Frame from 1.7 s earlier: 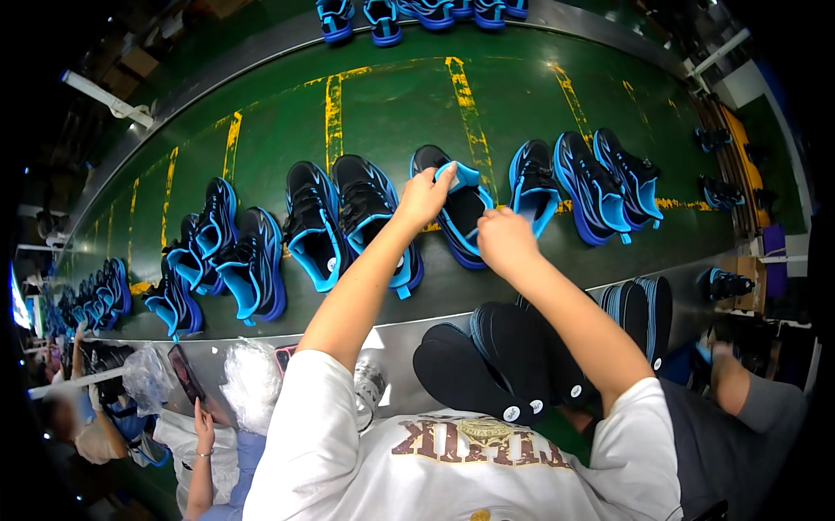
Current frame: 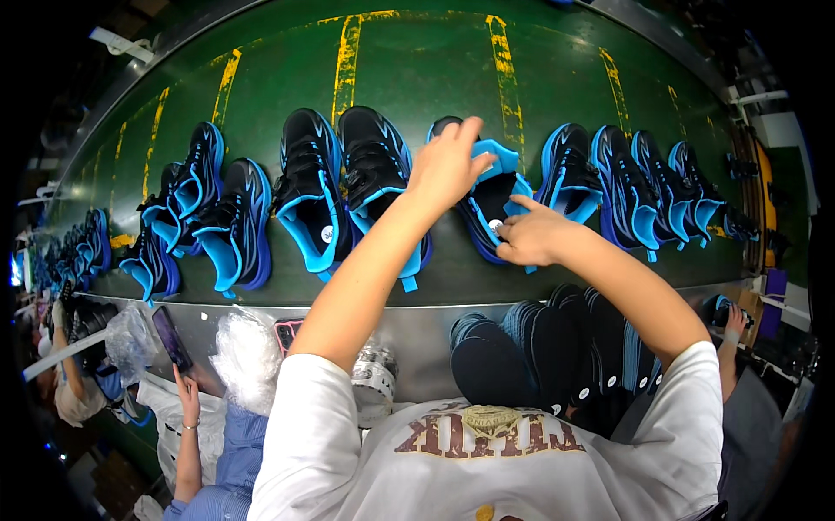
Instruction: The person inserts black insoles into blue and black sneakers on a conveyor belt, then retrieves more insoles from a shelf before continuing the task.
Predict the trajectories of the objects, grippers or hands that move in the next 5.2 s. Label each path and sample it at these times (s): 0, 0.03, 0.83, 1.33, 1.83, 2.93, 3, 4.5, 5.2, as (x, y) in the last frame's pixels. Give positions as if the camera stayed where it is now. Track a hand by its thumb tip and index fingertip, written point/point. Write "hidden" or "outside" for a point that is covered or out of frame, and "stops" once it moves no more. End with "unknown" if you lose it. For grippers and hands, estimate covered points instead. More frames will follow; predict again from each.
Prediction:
blue and black sneaker: (480, 193) (478, 193) (481, 196) (479, 185) (473, 194) (471, 179) stops
blue and black sneaker: (569, 176) (569, 176) (569, 176) (569, 176) (569, 176) (574, 211) (571, 216) (564, 205) (566, 209)
left hand: (495, 164)/(476, 136) (496, 170)/(481, 139) (457, 170)/(447, 151) (474, 176)/(458, 157) (467, 181)/(451, 166) (591, 188)/(576, 169) (592, 191)/(573, 175) (577, 192)/(576, 186) (577, 188)/(580, 172)
right hand: (500, 247)/(511, 244) (500, 251)/(512, 249) (593, 307)/(598, 288) (457, 260)/(465, 199) (479, 279)/(475, 216) (714, 314)/(713, 309) (707, 299)/(702, 293) (571, 231)/(567, 225) (581, 255)/(585, 249)

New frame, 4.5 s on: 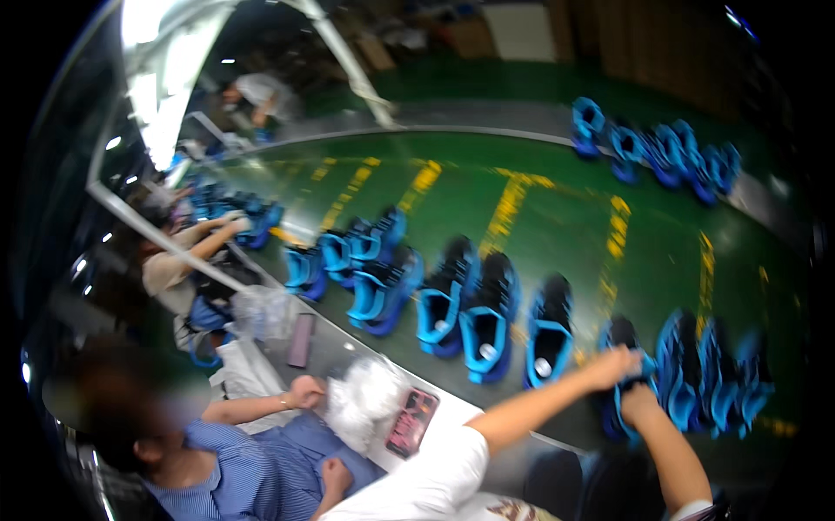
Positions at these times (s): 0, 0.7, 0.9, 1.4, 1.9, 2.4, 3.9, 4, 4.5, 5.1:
blue and black sneaker: (622, 378) (619, 378) (615, 369) (607, 382) (601, 366) stops
blue and black sneaker: (715, 375) (715, 375) (715, 375) (715, 375) (715, 375) (715, 375) (721, 368) (727, 370) (707, 382) (700, 395)
black insole: hidden hidden (624, 393) (613, 403) (609, 379) stops
left hand: (631, 364)/(634, 361) (630, 360)/(636, 347) (625, 379)/(631, 351) (593, 389)/(599, 383) (648, 329)/(636, 334) (684, 380)/(681, 357) (676, 357)/(674, 339) (672, 364)/(675, 347) (665, 356)/(665, 343) (666, 357)/(661, 349)
right hand: (623, 403)/(623, 398) (616, 420)/(626, 420) (604, 422)/(620, 416) (608, 453)/(611, 446) (575, 495)/(590, 476) outside (729, 390)/(740, 382) (736, 384)/(748, 372) (704, 408)/(720, 395) (726, 424)/(746, 411)

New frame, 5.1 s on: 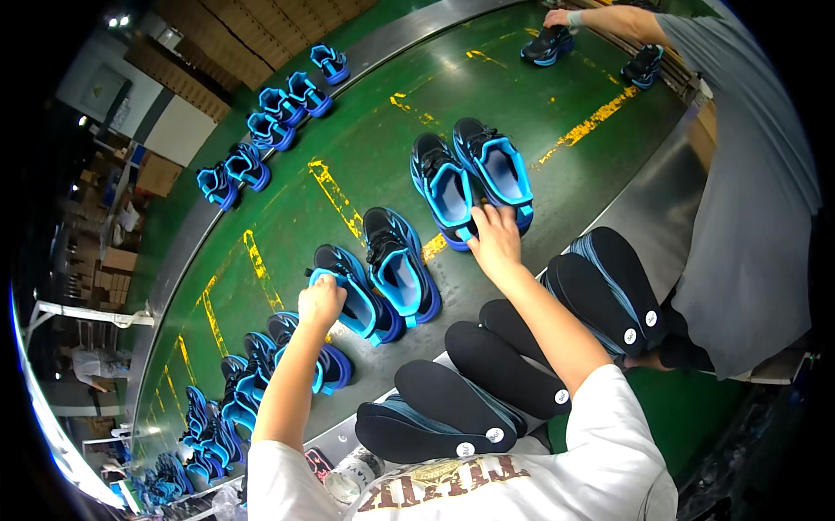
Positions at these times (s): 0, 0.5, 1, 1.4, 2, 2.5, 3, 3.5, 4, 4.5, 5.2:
blue and black sneaker: (444, 189) (430, 152) (440, 190) (439, 202) stops
left hand: (337, 288)/(328, 289) (263, 431)/(275, 424) (348, 466)/(349, 463) (365, 464)/(358, 457) (649, 449)/(650, 441) unknown
right hand: (468, 237)/(472, 205) (431, 151)/(439, 138) (448, 202)/(450, 179) (599, 352)/(610, 329) (640, 476)/(644, 468) unknown

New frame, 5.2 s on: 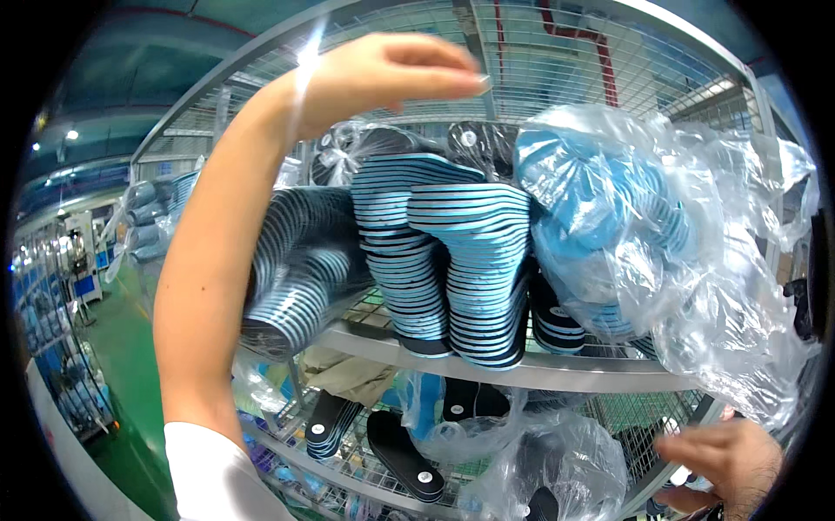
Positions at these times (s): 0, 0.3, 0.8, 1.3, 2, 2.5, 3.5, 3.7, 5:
black insole with blue underside: (417, 160) (404, 164) (403, 118) hidden hidden hidden hidden hidden hidden
left hand: (487, 103)/(479, 73) (413, 159)/(406, 166) (422, 67)/(429, 103) unknown
right hand: (668, 469)/(675, 419) (495, 166)/(508, 155) (448, 165)/(509, 188) unknown

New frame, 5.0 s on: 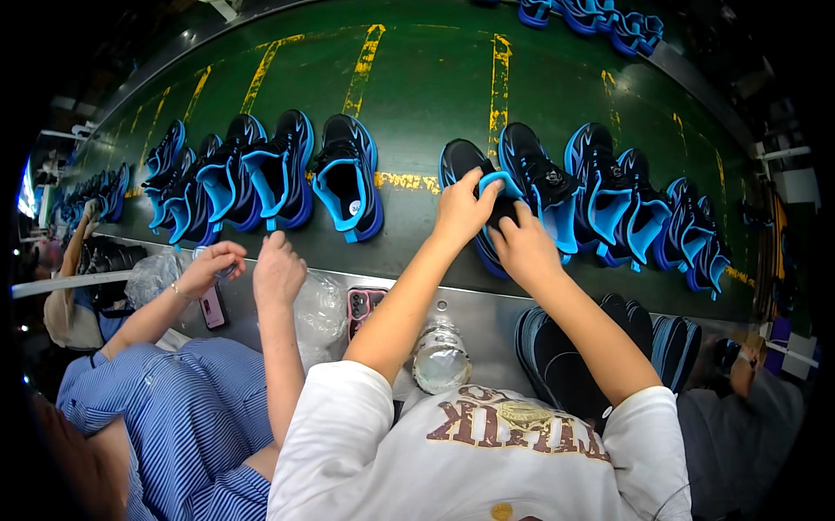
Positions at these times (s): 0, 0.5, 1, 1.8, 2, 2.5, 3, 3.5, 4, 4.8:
blue and black sneaker: (476, 202) (487, 206) (486, 212) (483, 199) (485, 206) (491, 210) (505, 210) (473, 213) (496, 216) (496, 216)
blue and black sneaker: (538, 186) (538, 186) (538, 186) (538, 186) (538, 186) (538, 186) (538, 186) (538, 186) (539, 198) (562, 225)
black insole with blue underside: (501, 212) (497, 220) (495, 228) (503, 233) (506, 234) (512, 238) stops
black insole with blue underside: hidden hidden hidden hidden hidden hidden hidden hidden (618, 387) (609, 271)
left hand: (498, 182)/(485, 184) (492, 184)/(480, 194) (489, 188)/(481, 195) (508, 197)/(500, 179) (496, 190)/(485, 174) (510, 215)/(496, 187) (516, 238)/(524, 225) (486, 259)/(478, 261) (570, 177)/(562, 147) (579, 188)/(567, 189)
right hand: (501, 235)/(508, 227) (502, 239)/(502, 236) (512, 253)/(510, 249) (483, 231)/(480, 223) (494, 242)/(491, 236) (523, 293)/(528, 280) (589, 243)/(593, 221) (656, 299)/(666, 279) (625, 423)/(651, 398) (606, 267)/(609, 265)

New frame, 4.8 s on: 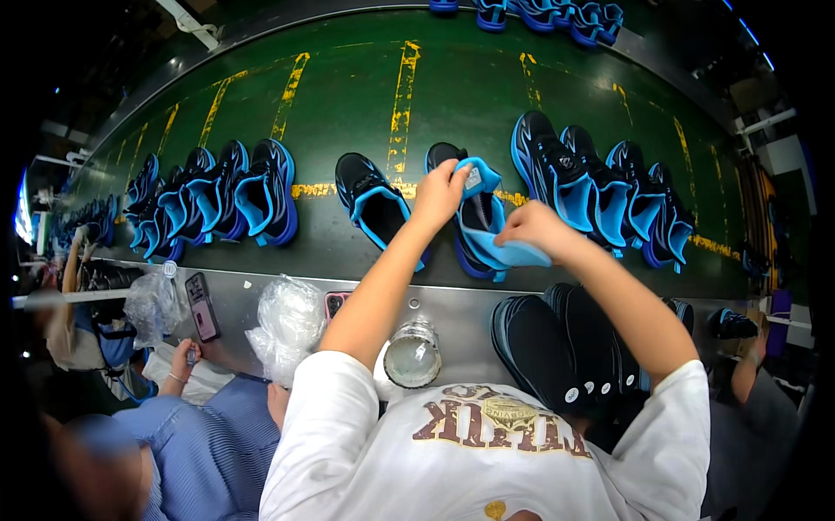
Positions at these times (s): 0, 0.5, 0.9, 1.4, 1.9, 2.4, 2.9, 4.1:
blue and black sneaker: (470, 211) (470, 210) (473, 208) (473, 207) (470, 210) (473, 213) (470, 219) (449, 215)
black insole with blue underside: (506, 247) (481, 215) (482, 213) (480, 216) (476, 220) (482, 223) (489, 242) (449, 229)
left hand: (465, 168)/(459, 172) (458, 176)/(457, 185) (458, 178)/(463, 183) (461, 173)/(463, 188) (460, 180)/(456, 196) (458, 182)/(449, 175) (473, 218)/(465, 197) (545, 180)/(539, 153)
right hand: (499, 243)/(507, 241) (493, 239)/(495, 239) (499, 240)/(499, 238) (498, 243)/(503, 238) (490, 235)/(492, 230) (492, 245)/(497, 242) (523, 281)/(522, 270) (642, 368)/(652, 351)

